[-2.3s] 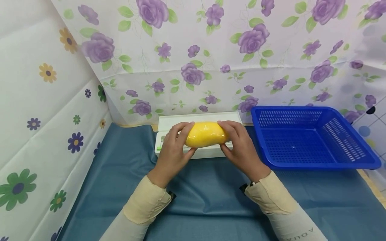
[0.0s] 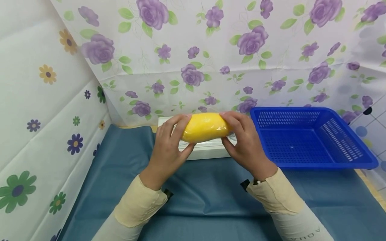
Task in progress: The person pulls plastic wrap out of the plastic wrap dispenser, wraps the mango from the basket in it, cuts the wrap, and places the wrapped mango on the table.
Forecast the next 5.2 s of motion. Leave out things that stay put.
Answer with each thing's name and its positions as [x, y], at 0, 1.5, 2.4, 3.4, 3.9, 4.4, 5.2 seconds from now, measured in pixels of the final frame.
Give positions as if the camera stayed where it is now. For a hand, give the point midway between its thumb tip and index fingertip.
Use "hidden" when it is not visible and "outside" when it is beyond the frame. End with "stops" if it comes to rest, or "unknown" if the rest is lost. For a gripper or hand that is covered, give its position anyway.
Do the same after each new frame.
yellow mango: [206, 127] [208, 129] [210, 142] [215, 172] [214, 185] [214, 189] [212, 188]
clear plastic wrap sheet: [206, 137] [208, 138] [210, 146] [210, 160] [209, 167] stops
left hand: [191, 130] [192, 133] [194, 146] [197, 175] [199, 187] [200, 191] [200, 187]
right hand: [218, 126] [223, 127] [227, 140] [229, 169] [226, 182] [224, 186] [222, 186]

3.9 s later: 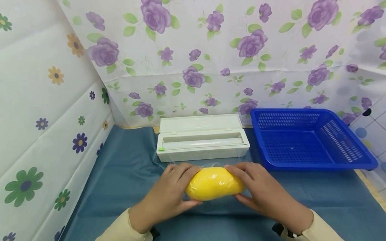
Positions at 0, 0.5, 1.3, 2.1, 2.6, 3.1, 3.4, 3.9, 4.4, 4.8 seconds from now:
yellow mango: [214, 183] [214, 188] [213, 187] [211, 183] [209, 180] [207, 179] [207, 179] [208, 174] [209, 171] [209, 169]
left hand: [199, 185] [200, 189] [200, 186] [200, 181] [201, 179] [200, 177] [200, 176] [205, 174] [203, 171] [203, 168]
right hand: [226, 180] [224, 185] [222, 185] [222, 179] [210, 179] [207, 177] [207, 177] [205, 173] [205, 169] [206, 165]

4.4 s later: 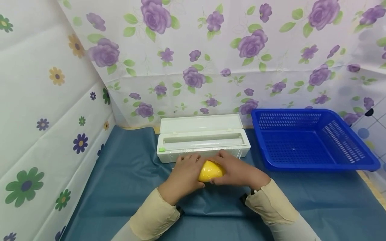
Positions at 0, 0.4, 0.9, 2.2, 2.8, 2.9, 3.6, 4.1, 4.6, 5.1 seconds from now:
yellow mango: [209, 171] [210, 170] [207, 165] [205, 154] [206, 151] [206, 151] [205, 145] [207, 143] stops
clear plastic wrap sheet: [207, 161] [208, 160] [207, 159] [205, 153] [206, 151] [206, 151] [205, 145] [207, 143] stops
left hand: [203, 171] [203, 169] [203, 165] [198, 150] [201, 150] [201, 149] [197, 148] [196, 144] stops
right hand: [205, 170] [206, 166] [205, 164] [207, 155] [209, 151] [209, 151] [211, 148] [212, 143] [214, 141] [214, 140]

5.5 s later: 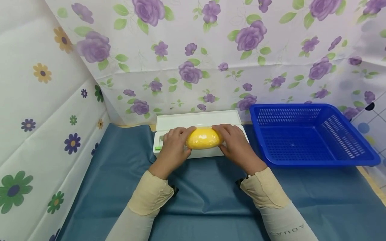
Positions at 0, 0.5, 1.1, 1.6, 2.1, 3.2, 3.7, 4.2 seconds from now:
yellow mango: [204, 138] [204, 134] [204, 131] [204, 130] [205, 130] stops
left hand: [191, 138] [191, 134] [191, 132] [191, 131] stops
right hand: [212, 136] [214, 132] [215, 130] [216, 129] [216, 128] [218, 126] stops

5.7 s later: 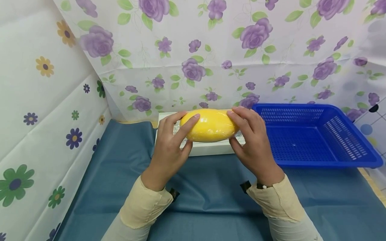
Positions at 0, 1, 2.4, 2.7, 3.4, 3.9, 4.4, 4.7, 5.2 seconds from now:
yellow mango: [209, 125] [211, 127] [213, 154] [215, 161] [215, 176] [211, 178] [207, 175] [206, 171] [205, 164]
clear plastic wrap sheet: [209, 130] [211, 132] [214, 154] [215, 160] [214, 172] [209, 171] [205, 164] [205, 163] [205, 159]
left hand: [192, 128] [192, 129] [195, 156] [196, 161] [198, 176] [198, 177] [196, 172] [199, 170] [199, 163]
right hand: [226, 123] [229, 124] [229, 151] [229, 159] [228, 175] [213, 178] [209, 174] [208, 169] [207, 162]

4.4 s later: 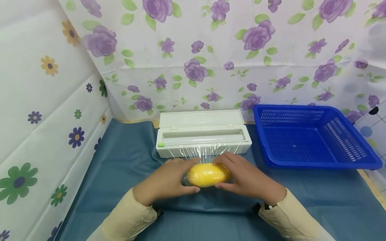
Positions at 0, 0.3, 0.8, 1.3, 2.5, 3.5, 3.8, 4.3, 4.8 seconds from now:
yellow mango: [208, 175] [207, 171] [207, 164] [205, 161] [205, 159] [203, 160] [203, 161] [212, 159] [212, 159]
clear plastic wrap sheet: [206, 164] [206, 163] [206, 159] [205, 157] [205, 157] [199, 160] [199, 160] [206, 159] [206, 159]
left hand: [198, 172] [200, 170] [200, 163] [199, 159] [196, 156] [171, 143] [169, 143] [168, 145] [167, 146]
right hand: [211, 174] [209, 169] [208, 162] [209, 158] [210, 158] [200, 156] [190, 154] [176, 153] [167, 150]

